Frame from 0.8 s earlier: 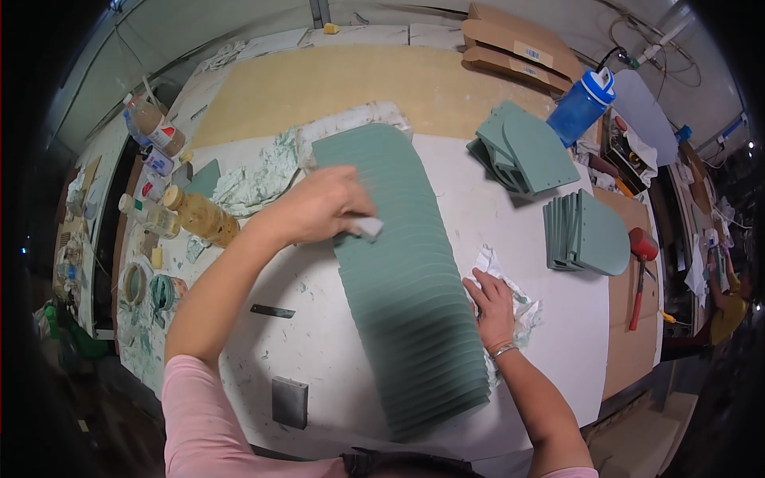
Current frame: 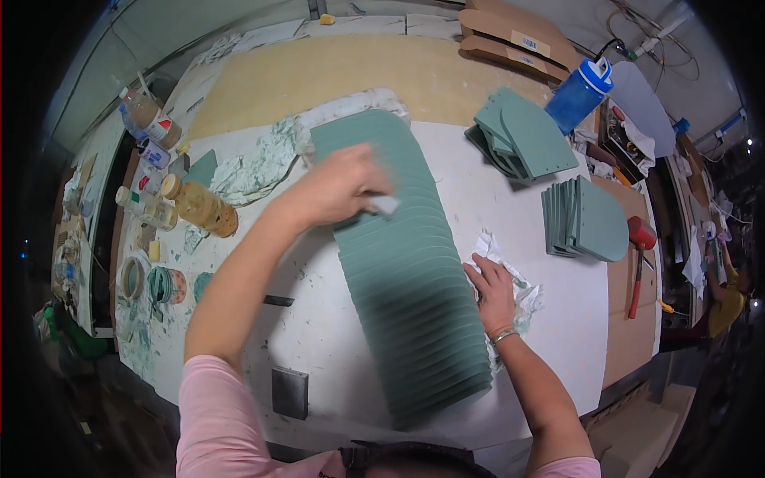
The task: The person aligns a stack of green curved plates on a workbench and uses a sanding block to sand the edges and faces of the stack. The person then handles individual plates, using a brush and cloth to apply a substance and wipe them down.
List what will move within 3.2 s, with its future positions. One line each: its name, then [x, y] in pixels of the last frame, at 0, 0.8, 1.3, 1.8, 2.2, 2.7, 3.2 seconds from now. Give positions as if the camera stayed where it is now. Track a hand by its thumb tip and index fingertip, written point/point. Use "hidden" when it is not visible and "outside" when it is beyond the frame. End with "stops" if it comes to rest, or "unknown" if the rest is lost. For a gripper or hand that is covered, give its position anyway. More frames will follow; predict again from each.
small gray sanding block: [384, 204] [367, 219] [428, 236] [449, 247] [444, 247] [466, 254] [460, 246]
left hand: [367, 209]/[382, 191] [346, 231]/[359, 213] [410, 243]/[420, 225] [430, 246]/[445, 235] [423, 248]/[440, 234] [449, 243]/[461, 235] [444, 248]/[459, 235]

